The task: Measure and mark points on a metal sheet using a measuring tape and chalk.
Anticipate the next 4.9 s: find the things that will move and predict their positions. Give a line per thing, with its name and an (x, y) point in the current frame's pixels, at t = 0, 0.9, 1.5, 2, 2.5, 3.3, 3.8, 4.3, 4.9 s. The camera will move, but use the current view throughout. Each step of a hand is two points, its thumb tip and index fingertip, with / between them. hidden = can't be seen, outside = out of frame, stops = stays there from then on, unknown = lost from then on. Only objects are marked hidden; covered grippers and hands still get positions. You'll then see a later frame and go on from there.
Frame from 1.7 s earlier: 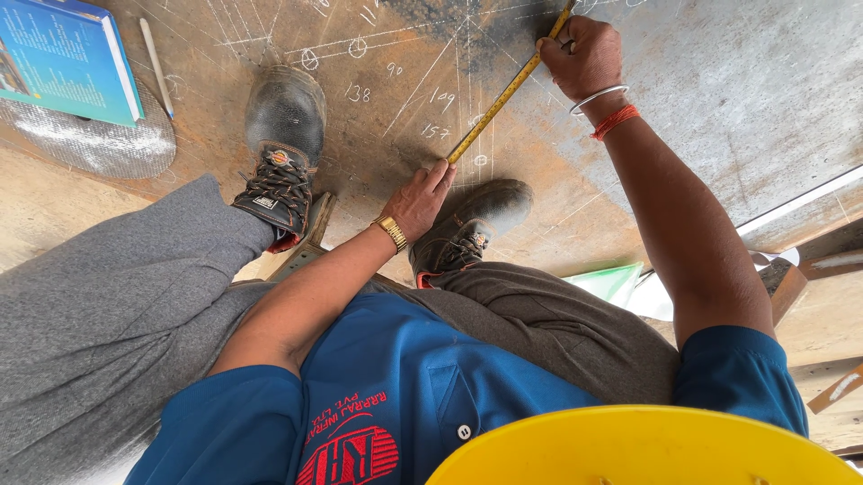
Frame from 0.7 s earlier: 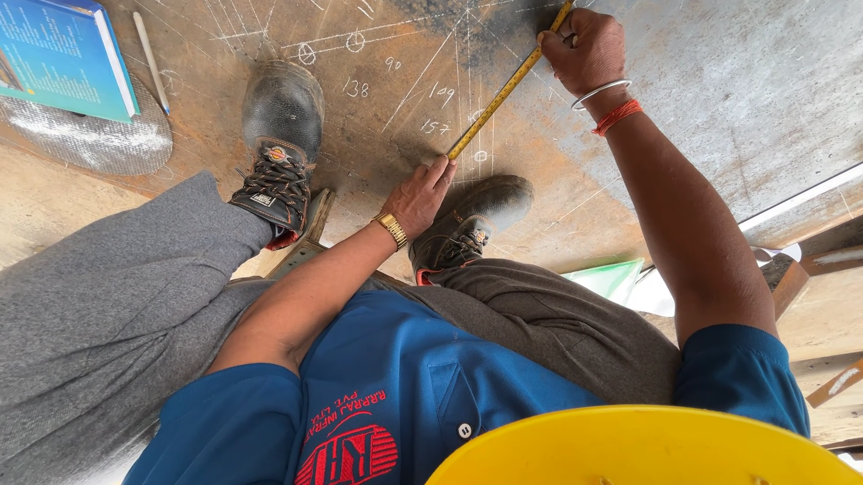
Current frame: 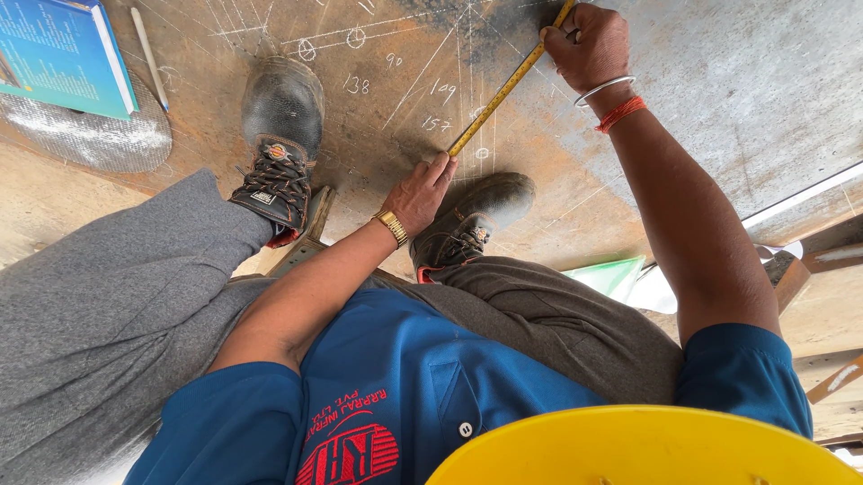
yellow measuring tape: (507, 85) (508, 86) (536, 77) (539, 73) stops
small white chalk piece: (574, 35) (576, 36) (622, 21) (637, 13) (638, 11) stops
right hand: (546, 25)/(558, 33) (546, 28)/(557, 35) (591, 8)/(596, 27) outside/(612, 18) outside/(612, 14) outside/(611, 13) stops

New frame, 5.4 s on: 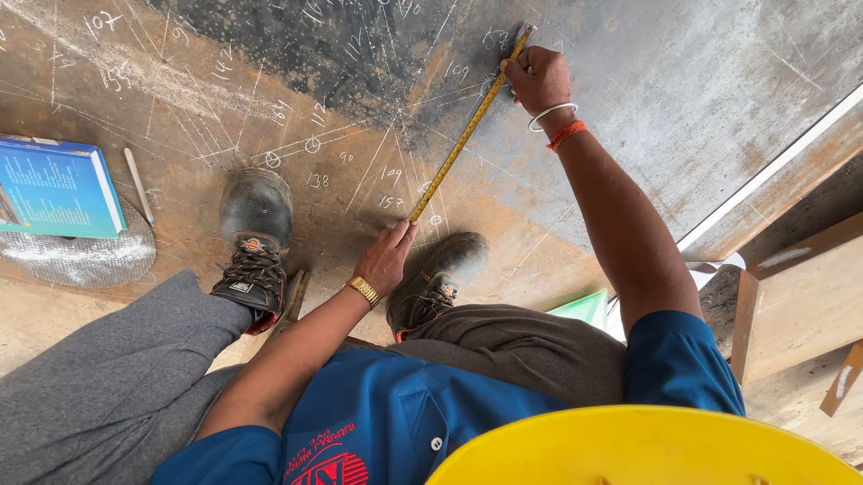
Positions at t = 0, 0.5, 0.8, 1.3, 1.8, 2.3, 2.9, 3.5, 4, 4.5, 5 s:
yellow measuring tape: (468, 129) (468, 131) (468, 130) (469, 126) (469, 127) (470, 127) (359, 271) (387, 334) stops
small white chalk piece: (530, 70) (530, 70) (529, 70) (529, 67) (530, 67) (530, 66) (476, 202) (454, 119) (450, 121) (457, 121) (458, 108)
left hand: (398, 248)/(414, 221) (399, 248)/(414, 222) (402, 248)/(415, 223) (403, 248)/(415, 222) (399, 249)/(415, 221) (400, 245)/(415, 220) (365, 281)/(368, 220) (393, 349)/(411, 296) (396, 348)/(409, 309) stops
right hand: (504, 60)/(512, 75) (505, 62)/(512, 76) (503, 62)/(510, 76) (503, 59)/(510, 73) (504, 57)/(511, 69) (504, 58)/(512, 72) (463, 201)/(451, 191) (458, 122)/(459, 114) (455, 117)/(453, 114) (464, 120)/(462, 119) (461, 108)/(460, 105)

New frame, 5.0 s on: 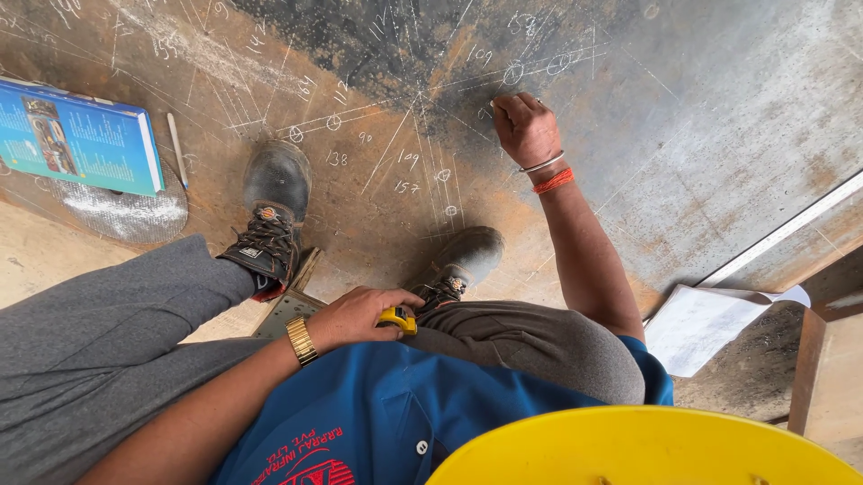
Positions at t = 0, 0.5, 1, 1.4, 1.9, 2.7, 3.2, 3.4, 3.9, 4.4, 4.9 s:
yellow measuring tape: (398, 319) (397, 316) (402, 317) (402, 317) (403, 315) (402, 301) (419, 254) (425, 259) (494, 198) (481, 182) (482, 170)
small white chalk piece: (494, 104) (513, 106) (463, 150) (464, 154) (479, 153) (495, 141) (452, 243) (456, 247) (488, 202) (521, 154) (529, 138)
left hand: (399, 337)/(418, 302) (396, 334)/(418, 300) (403, 334)/(416, 308) (404, 334)/(416, 307) (403, 333)/(417, 307) (400, 313)/(407, 285) (426, 265)/(412, 244) (436, 274)/(420, 247) (435, 244)/(428, 244) (437, 238)/(432, 240) (436, 237)/(426, 245)
right hand: (497, 104)/(496, 101) (513, 112)/(510, 110) (469, 155)/(468, 151) (469, 157)/(466, 153) (477, 153)/(475, 151) (493, 151)/(494, 150) (438, 256)/(434, 244) (436, 260)/(439, 252) (558, 141)/(561, 147) (498, 157)/(509, 161) (505, 130)/(513, 137)

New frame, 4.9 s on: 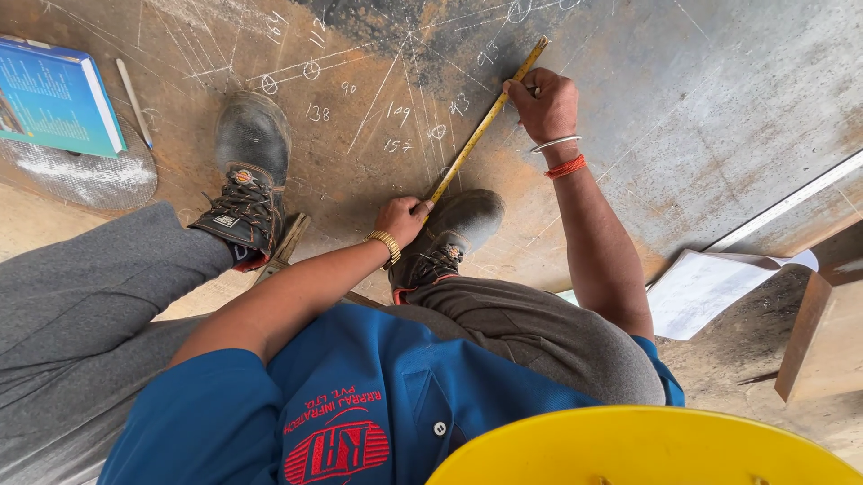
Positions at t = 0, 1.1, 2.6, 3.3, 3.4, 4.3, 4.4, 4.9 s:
right hand: (507, 81)/(517, 90) (515, 79)/(524, 90) (518, 67)/(531, 82) stops

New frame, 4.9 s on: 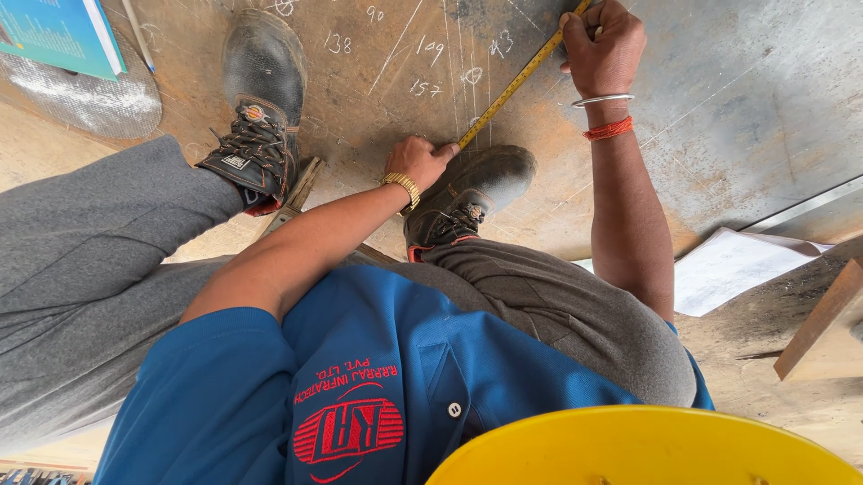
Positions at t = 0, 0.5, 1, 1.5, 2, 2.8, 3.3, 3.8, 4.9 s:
yellow measuring tape: (516, 82) (523, 80) (555, 67) (567, 45) (569, 46) (554, 64) (554, 61) (564, 50) (358, 209)
small white chalk piece: (597, 32) (599, 36) (654, 14) outside outside outside outside outside (564, 34)
left hand: (458, 150)/(430, 174) (458, 150)/(430, 175) (471, 155)/(449, 170) (471, 149)/(449, 167) (472, 150)/(450, 171) (476, 145)/(457, 169) (477, 145)/(458, 168) (476, 146)/(458, 165) (384, 214)/(381, 210)
right hand: (572, 11)/(583, 31) (574, 15)/(582, 34) outside/(626, 15) outside outside outside outside outside (570, 26)/(567, 25)

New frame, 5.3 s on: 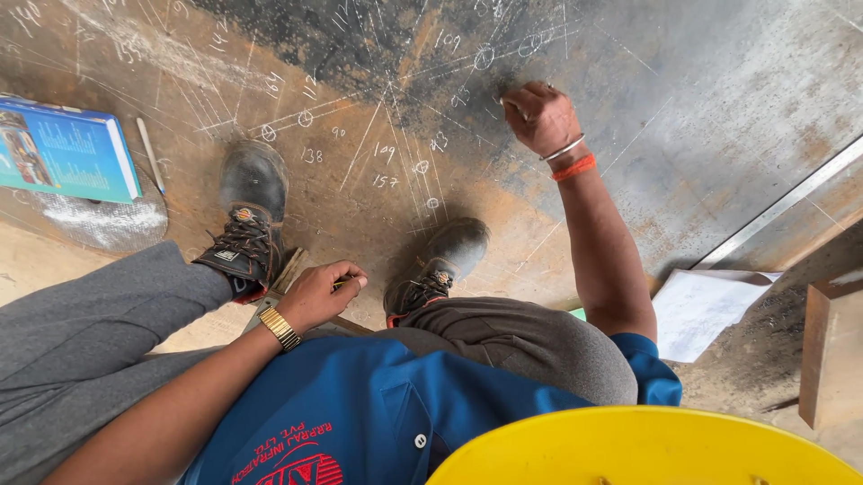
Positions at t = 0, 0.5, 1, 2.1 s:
small white chalk piece: (502, 101) (510, 89) (519, 147) (456, 169)
right hand: (507, 98)/(504, 98) (516, 86)/(513, 86) (498, 135)/(494, 133) (461, 172)/(459, 169)

